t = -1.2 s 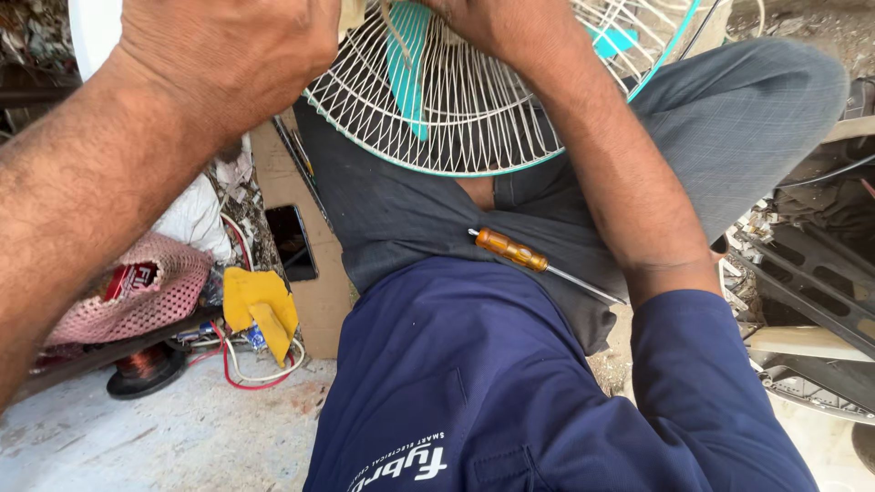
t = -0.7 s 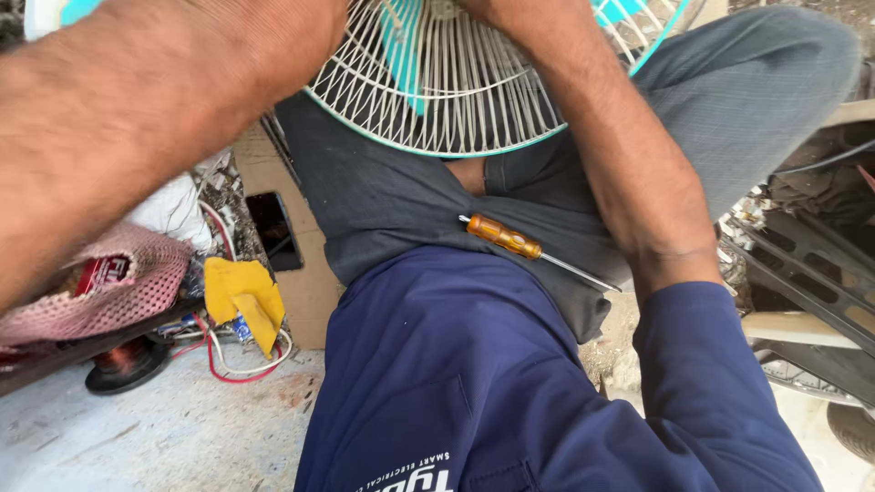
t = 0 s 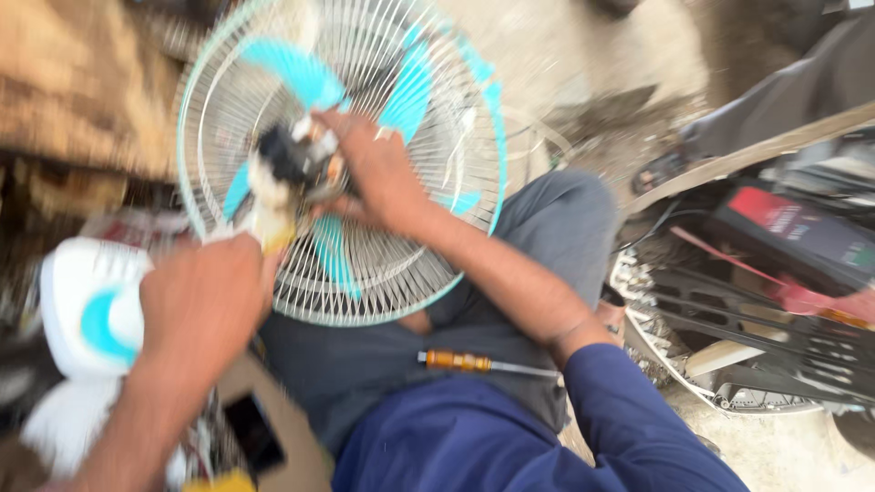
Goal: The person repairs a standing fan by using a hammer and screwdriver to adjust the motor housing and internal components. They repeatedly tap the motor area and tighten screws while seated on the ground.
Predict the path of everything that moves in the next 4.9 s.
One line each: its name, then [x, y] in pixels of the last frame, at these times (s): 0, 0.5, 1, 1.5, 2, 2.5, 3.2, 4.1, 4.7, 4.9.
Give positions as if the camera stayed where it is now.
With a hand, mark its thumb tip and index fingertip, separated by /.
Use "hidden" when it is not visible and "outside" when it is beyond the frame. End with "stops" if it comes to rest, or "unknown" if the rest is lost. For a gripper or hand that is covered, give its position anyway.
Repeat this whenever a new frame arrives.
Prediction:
white fan with turquoise blades: [317, 171] [301, 174] [340, 238] [338, 233] [358, 218] [366, 212] [371, 212] [374, 206] stops
small yellow-handled screwdriver: [278, 238] [244, 321] [252, 320] [248, 314] [243, 307] [256, 308] [262, 308] [264, 304] [267, 308] [271, 307]
left hand: [283, 258]/[249, 273] [259, 302]/[244, 304] [266, 302]/[267, 285] [221, 288]/[233, 278] [265, 287]/[278, 286] [279, 287]/[286, 286] [283, 290]/[290, 288] [281, 279]/[293, 274] [289, 278]/[301, 276] [292, 276]/[305, 276]
right hand: [315, 214]/[321, 110] [306, 216]/[290, 117] [327, 278]/[351, 184] [429, 266]/[469, 189] [533, 232]/[535, 218] [535, 230]/[537, 215] [564, 167]/[584, 135] [529, 160]/[535, 152] [529, 165]/[542, 178] [521, 147]/[534, 164]

